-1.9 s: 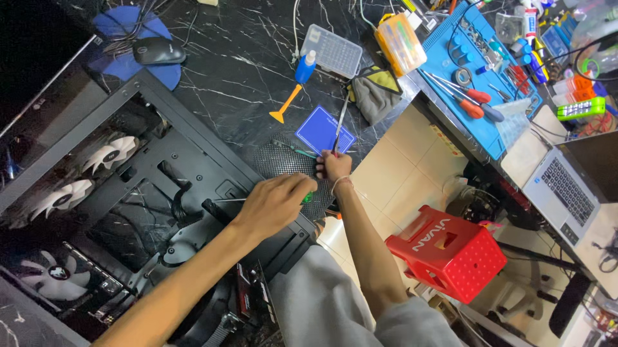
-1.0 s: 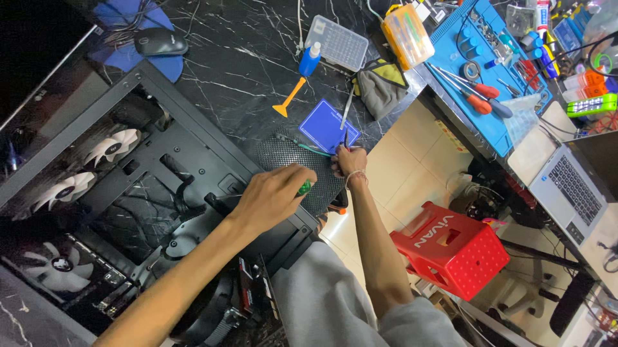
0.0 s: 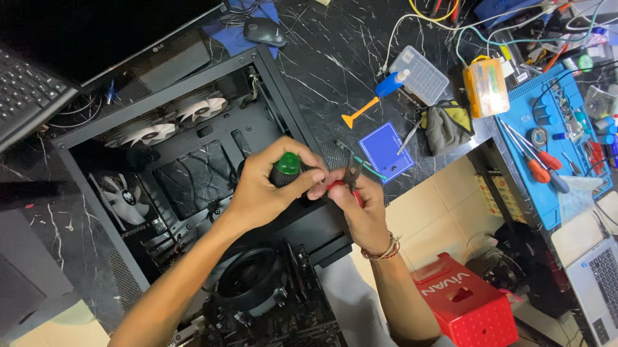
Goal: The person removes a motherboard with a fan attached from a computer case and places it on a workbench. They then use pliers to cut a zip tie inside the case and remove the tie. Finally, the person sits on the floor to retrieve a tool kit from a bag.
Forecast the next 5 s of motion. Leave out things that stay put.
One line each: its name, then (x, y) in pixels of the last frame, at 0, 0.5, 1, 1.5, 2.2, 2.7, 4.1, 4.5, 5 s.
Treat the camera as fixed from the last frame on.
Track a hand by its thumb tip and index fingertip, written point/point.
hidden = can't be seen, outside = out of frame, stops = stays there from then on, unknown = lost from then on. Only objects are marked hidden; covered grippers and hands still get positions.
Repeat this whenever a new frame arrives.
motherboard with black cooler fan: (261, 305) (261, 305) (261, 305) (261, 305) (261, 305) (261, 305) (246, 293) (269, 279) (359, 331)
red-handled pliers: (351, 183) (320, 186) (312, 196) (341, 204) (373, 219) (393, 228) (328, 224) (362, 226) (441, 279)
green and black screwdriver: (286, 170) (275, 171) (269, 173) (317, 173) (341, 180) (346, 190) stops
left hand: (325, 173)/(322, 162) (311, 170)/(306, 162) (304, 165)/(293, 163) (322, 197)/(290, 125) (353, 206)/(361, 198) (319, 224)/(329, 220) (183, 301)/(177, 240) (215, 285)/(180, 225) (302, 321)/(265, 263)
right hand: (324, 184)/(316, 178) (328, 182)/(315, 178) (319, 184)/(311, 190) (319, 205)/(314, 210) (337, 193)/(339, 193) (368, 224)/(361, 233) (330, 239)/(331, 250) (368, 243)/(365, 247) (456, 287)/(442, 294)

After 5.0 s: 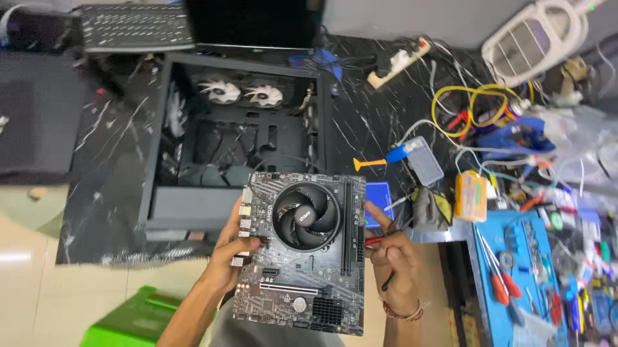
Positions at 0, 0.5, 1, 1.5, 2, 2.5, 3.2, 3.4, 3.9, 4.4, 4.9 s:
motherboard with black cooler fan: (302, 251) (224, 294) (90, 266) (17, 252) (5, 248) (162, 245) (380, 297) (415, 282) (464, 213) (435, 170) (428, 155)
red-handled pliers: (382, 239) (313, 245) (197, 221) (100, 233) (88, 226) (261, 263) (467, 329) (491, 315) (513, 214) (467, 164) (456, 146)
left hand: (256, 242)/(252, 192) (170, 309)/(147, 245) (32, 291)/(36, 241) outside outside (112, 240)/(137, 186) (339, 277)/(342, 228) (384, 271)/(381, 220) (453, 209)/(429, 180) (431, 171)/(404, 154) (422, 157)/(399, 143)
right hand: (391, 246)/(379, 256) (319, 240)/(316, 253) (201, 220)/(205, 234) (105, 223)/(103, 233) (92, 218)/(87, 230) (258, 270)/(251, 280) (475, 336)/(459, 344) (499, 318)/(489, 326) (519, 211)/(512, 220) (468, 154)/(466, 164) (456, 138)/(456, 145)

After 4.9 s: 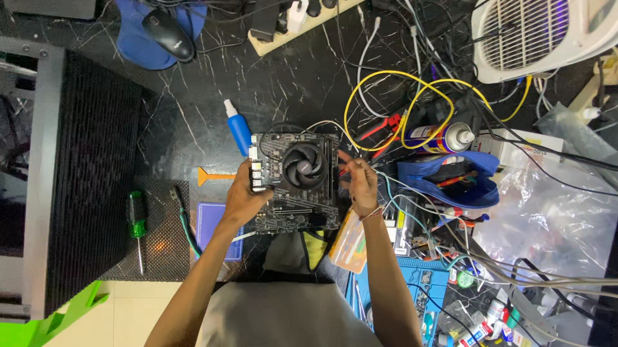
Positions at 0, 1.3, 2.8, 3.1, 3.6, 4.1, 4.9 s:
red-handled pliers: (348, 173) (228, 271) (5, 338) outside outside outside (33, 189)
left hand: (272, 193)/(255, 160) (169, 289)/(173, 288) outside outside outside outside outside
right hand: (351, 161)/(349, 171) (193, 272)/(201, 263) outside outside outside outside (25, 199)/(51, 204)

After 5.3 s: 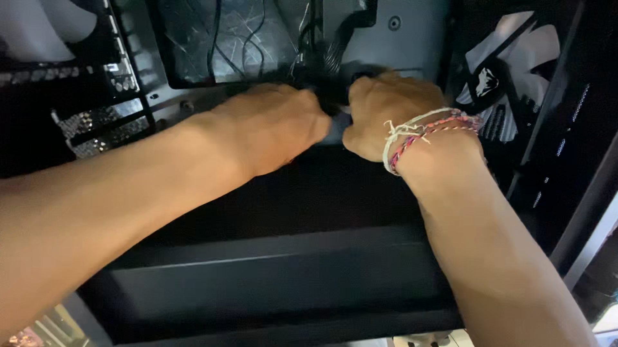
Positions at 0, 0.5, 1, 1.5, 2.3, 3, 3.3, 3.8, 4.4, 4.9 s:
red-handled pliers: (342, 109) (335, 122) (333, 115) (333, 112) (333, 131) (337, 124) (336, 123) (336, 126) (312, 132) (318, 132)
left hand: (295, 147)/(292, 150) (289, 128)/(282, 153) (276, 148)/(273, 154) (291, 143)/(283, 147) (281, 131)/(281, 140) (286, 141)/(292, 144) (286, 144)/(292, 141) (289, 150)/(297, 131) (275, 130)/(280, 121) (267, 114)/(275, 110)
right hand: (352, 125)/(368, 120) (341, 132)/(363, 133) (333, 132)/(360, 119) (332, 127)/(359, 133) (339, 146)/(367, 142) (342, 133)/(351, 122) (341, 136)/(357, 131) (338, 132)/(360, 130) (320, 150)/(361, 153) (321, 139)/(356, 158)

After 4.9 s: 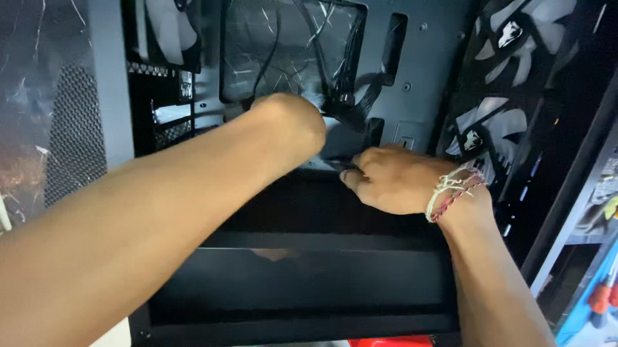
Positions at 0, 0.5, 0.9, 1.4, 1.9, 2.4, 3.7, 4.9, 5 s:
red-handled pliers: (346, 166) (349, 162) (348, 160) (349, 162) (333, 164) (339, 168) (359, 166) (363, 146) (362, 146)
left hand: (296, 144)/(298, 142) (300, 153)/(304, 154) (302, 153)/(305, 152) (307, 155)/(308, 149) (313, 153)/(311, 145) (311, 148)/(313, 148) (328, 161)/(317, 140) (326, 145)/(317, 134) (326, 142)/(317, 132)
right hand: (351, 171)/(372, 191) (335, 149)/(346, 172) (337, 149)/(342, 170) (327, 149)/(357, 181) (322, 152)/(348, 181) (330, 149)/(349, 180) (352, 182)/(331, 146) (368, 155)/(367, 155) (367, 164)/(366, 158)

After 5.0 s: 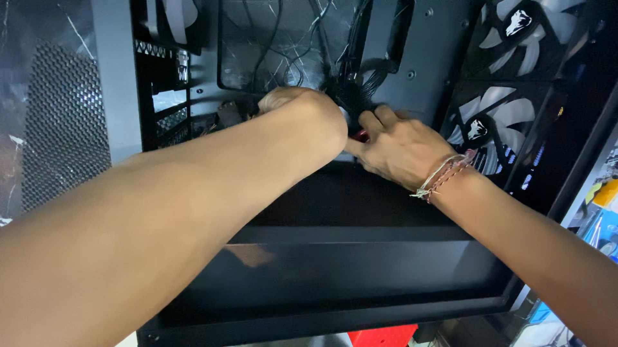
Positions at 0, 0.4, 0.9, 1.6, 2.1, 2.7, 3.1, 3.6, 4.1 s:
red-handled pliers: (360, 137) (356, 153) (359, 161) (379, 151) (364, 138) (362, 142) stops
left hand: (324, 133)/(313, 122) (324, 127)/(314, 121) (319, 124)/(311, 122) (316, 135)/(314, 142) (326, 132)/(308, 139) (309, 125)/(309, 133) (308, 157)/(294, 142) (304, 131)/(287, 129) (304, 144)/(308, 140)
right hand: (364, 154)/(364, 149) (353, 150)/(365, 156) (359, 172)/(368, 161) (378, 168)/(389, 152) (365, 159)/(363, 141) (357, 162)/(356, 145) (358, 162)/(361, 151) stops

